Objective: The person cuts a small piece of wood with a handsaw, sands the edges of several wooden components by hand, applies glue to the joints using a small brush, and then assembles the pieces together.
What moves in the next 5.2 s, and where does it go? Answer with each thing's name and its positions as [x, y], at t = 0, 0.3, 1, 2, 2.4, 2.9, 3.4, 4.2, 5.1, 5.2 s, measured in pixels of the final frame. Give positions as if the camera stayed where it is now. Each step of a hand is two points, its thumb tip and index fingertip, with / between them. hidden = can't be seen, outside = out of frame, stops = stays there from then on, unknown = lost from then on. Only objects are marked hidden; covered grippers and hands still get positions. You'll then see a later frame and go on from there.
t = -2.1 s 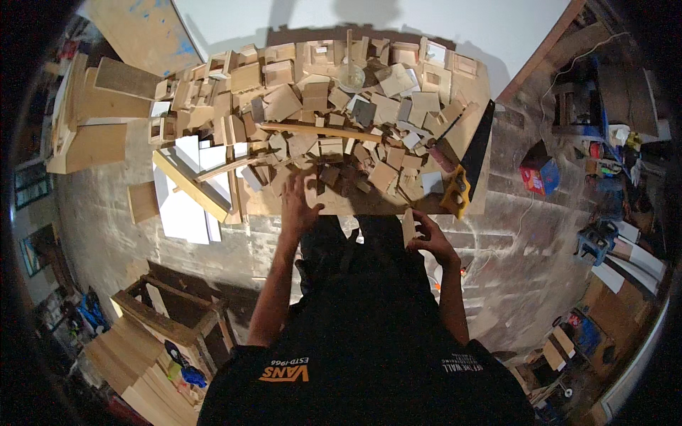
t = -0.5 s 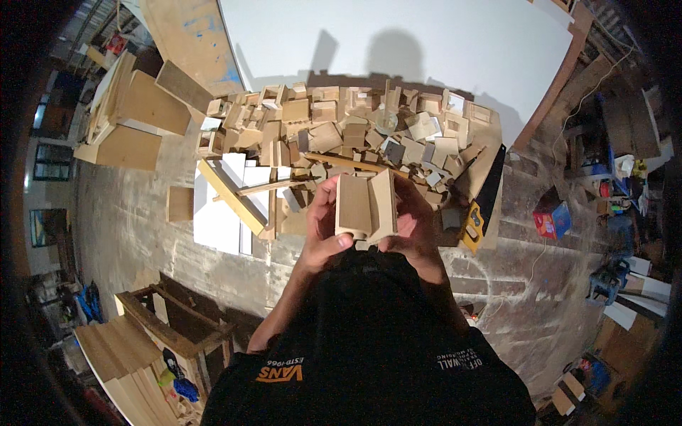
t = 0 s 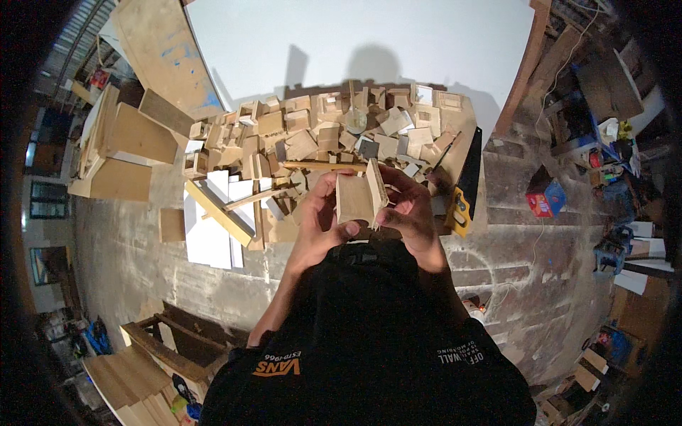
thick rectangular plywood block: [353, 198] [364, 207] [385, 239] [381, 191] [363, 179] [364, 176] [331, 175] [316, 170] [322, 165] [326, 166]
thin rectangular plywood panel: [377, 192] [391, 198] [416, 229] [407, 179] [391, 163] [380, 166] [363, 170] [346, 165] [351, 156] [355, 159]
left hand: [359, 227]/[353, 174] [375, 241]/[360, 175] [392, 275]/[376, 189] [397, 226]/[376, 158] [394, 213]/[357, 142] [365, 207]/[358, 159] [343, 190]/[322, 155] [321, 181]/[310, 149] [322, 127]/[322, 116] [324, 129]/[327, 123]
right hand: [374, 218]/[375, 164] [390, 234]/[393, 168] [413, 281]/[403, 190] [414, 214]/[403, 174] [401, 202]/[395, 169] [361, 210]/[382, 169] [352, 197]/[356, 148] [352, 177]/[342, 145] [347, 142]/[355, 156] [352, 143]/[357, 158]

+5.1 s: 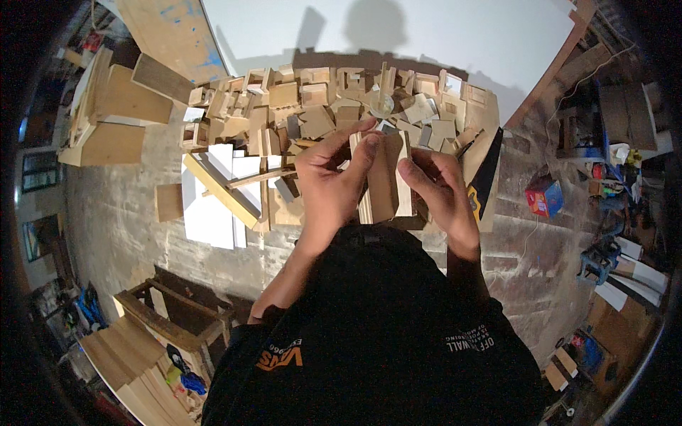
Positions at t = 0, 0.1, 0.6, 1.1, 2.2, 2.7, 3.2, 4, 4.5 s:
thick rectangular plywood block: [368, 181] [369, 179] [365, 168] [363, 173] [353, 176] [357, 175] [353, 179] [372, 218] [335, 209]
thin rectangular plywood panel: [400, 174] [400, 174] [389, 162] [388, 167] [376, 170] [378, 165] [380, 164] [388, 195] [342, 189]
left hand: [372, 137]/[371, 121] [372, 137]/[373, 127] [352, 135]/[372, 138] [352, 141]/[371, 144] [337, 143]/[357, 141] [334, 138]/[356, 138] [355, 144]/[352, 130] [388, 220]/[363, 186] [337, 211]/[316, 191]
right hand: [401, 161]/[400, 170] [402, 159]/[399, 169] [408, 168]/[394, 172] [384, 204]/[385, 142] [374, 210]/[374, 143] [382, 212]/[374, 134] [395, 211]/[393, 135] [380, 243]/[381, 182] [381, 236]/[385, 185]

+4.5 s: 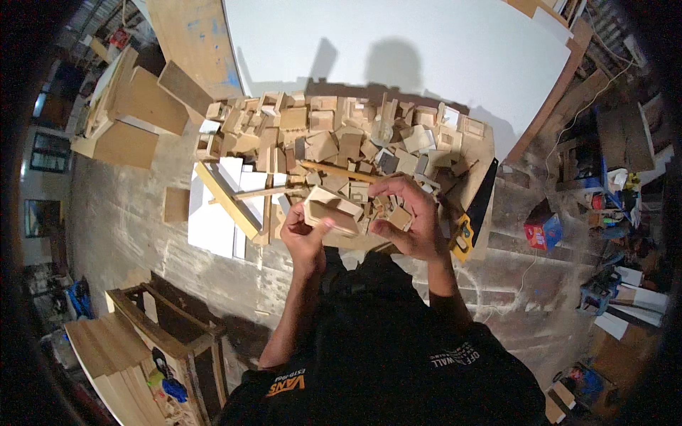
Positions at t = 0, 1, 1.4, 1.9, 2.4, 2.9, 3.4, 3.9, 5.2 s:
thick rectangular plywood block: [329, 218] [268, 207] [272, 206] [280, 206] [282, 212] [267, 217] [264, 213] [293, 215] [340, 197]
thin rectangular plywood panel: [337, 201] [274, 196] [277, 194] [283, 189] [337, 215] [331, 224] stops
left hand: [331, 220]/[314, 202] [258, 207]/[264, 198] [260, 202]/[263, 194] [271, 196]/[277, 187] [276, 197]/[290, 198] [261, 202]/[276, 206] [254, 190]/[279, 183] [286, 192]/[305, 187] [332, 210]/[317, 191]
right hand: [366, 236]/[373, 193] outside/[207, 398] [134, 374]/[112, 365] [295, 200]/[302, 187] [351, 223]/[356, 223] [341, 222]/[353, 220] [294, 214]/[299, 203] [355, 182]/[355, 175] [447, 193]/[455, 189]

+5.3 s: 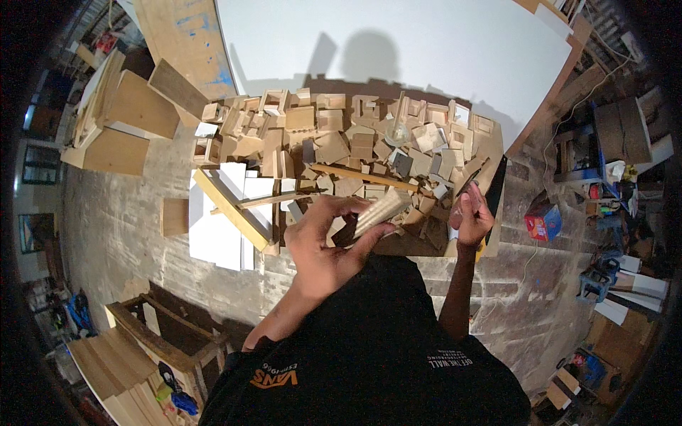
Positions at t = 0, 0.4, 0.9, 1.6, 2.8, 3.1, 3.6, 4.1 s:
thick rectangular plywood block: [382, 212] [377, 226] [362, 225] [363, 228] [335, 228] [344, 215] [339, 201] [354, 220]
folded dark reddish sandpaper: [469, 198] [395, 220] [396, 186] [411, 182] [367, 187] [376, 172] [418, 166] [380, 183]
left hand: [378, 224]/[357, 203] [367, 202]/[384, 196] [355, 203]/[375, 209] [353, 208]/[366, 226] [329, 188]/[347, 205] [338, 190]/[356, 203] [328, 182]/[347, 187] [340, 193]/[359, 210]
right hand: [467, 194]/[472, 184] [389, 232]/[379, 212] [395, 227]/[367, 214] [422, 200]/[407, 178] [379, 216]/[355, 196] [389, 205]/[364, 177] [431, 187]/[412, 164] [379, 209]/[363, 190]

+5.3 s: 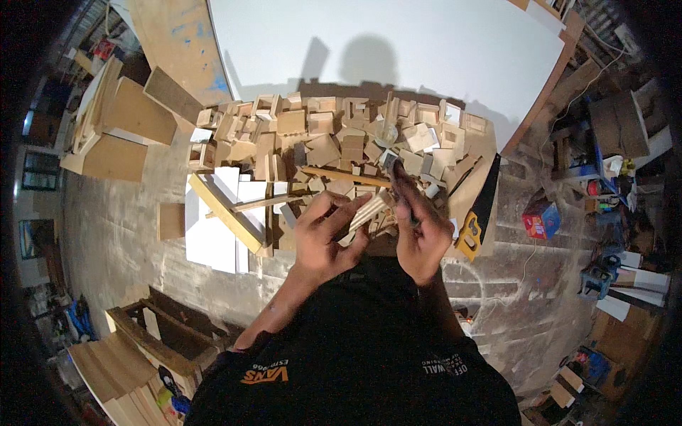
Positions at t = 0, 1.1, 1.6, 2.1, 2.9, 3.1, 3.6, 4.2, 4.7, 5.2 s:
thick rectangular plywood block: [370, 211] [331, 228] [309, 234] [313, 268] [332, 239] [340, 227] [341, 233] [348, 217] [342, 211] [283, 220]
folded dark reddish sandpaper: [403, 190] [356, 220] [407, 211] [327, 234] [347, 253] [349, 248] [390, 198] [357, 181] [357, 197] [436, 198]
left hand: [360, 226]/[364, 193] [347, 228]/[338, 211] [290, 199]/[329, 210] [311, 238]/[333, 214] [318, 209]/[340, 217] [324, 194]/[350, 214] [310, 206]/[330, 219] [340, 203]/[336, 203] [320, 189]/[328, 201] [270, 197]/[283, 206]
right hand: [399, 207]/[396, 181] [369, 242]/[355, 214] [421, 231]/[408, 203] [347, 257]/[328, 238] [362, 265]/[339, 255] [361, 270]/[338, 259] [401, 217]/[389, 186] [362, 210]/[357, 182] [361, 208]/[359, 190] [432, 212]/[436, 197]

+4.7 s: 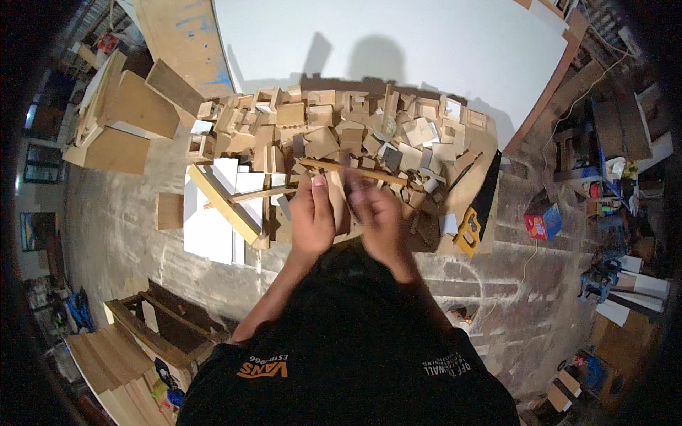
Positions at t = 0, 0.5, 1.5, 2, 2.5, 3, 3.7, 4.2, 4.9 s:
thick rectangular plywood block: [337, 202] [279, 211] [272, 234] [268, 215] [268, 215] [268, 215] [268, 215] [268, 215] [350, 168]
folded dark reddish sandpaper: [351, 186] [435, 193] hidden hidden hidden hidden hidden hidden hidden
wooden glue brush stick: [387, 106] [387, 106] [387, 106] [387, 98] [395, 96] [394, 102] [402, 98] [424, 103] [427, 129]
left hand: [314, 178]/[322, 191] [265, 187]/[279, 196] [266, 206]/[272, 203] [336, 186]/[319, 168] [374, 132]/[357, 126] [372, 136]/[360, 130] [374, 138]/[362, 130] [376, 133]/[362, 131] [354, 102]/[369, 104]
right hand: [355, 197]/[353, 180] [430, 207]/[435, 192] [387, 144]/[392, 137] [381, 109]/[390, 99] [395, 112]/[395, 108] [393, 120]/[390, 115] [403, 113]/[402, 110] [442, 115]/[438, 114] [469, 135]/[452, 139]

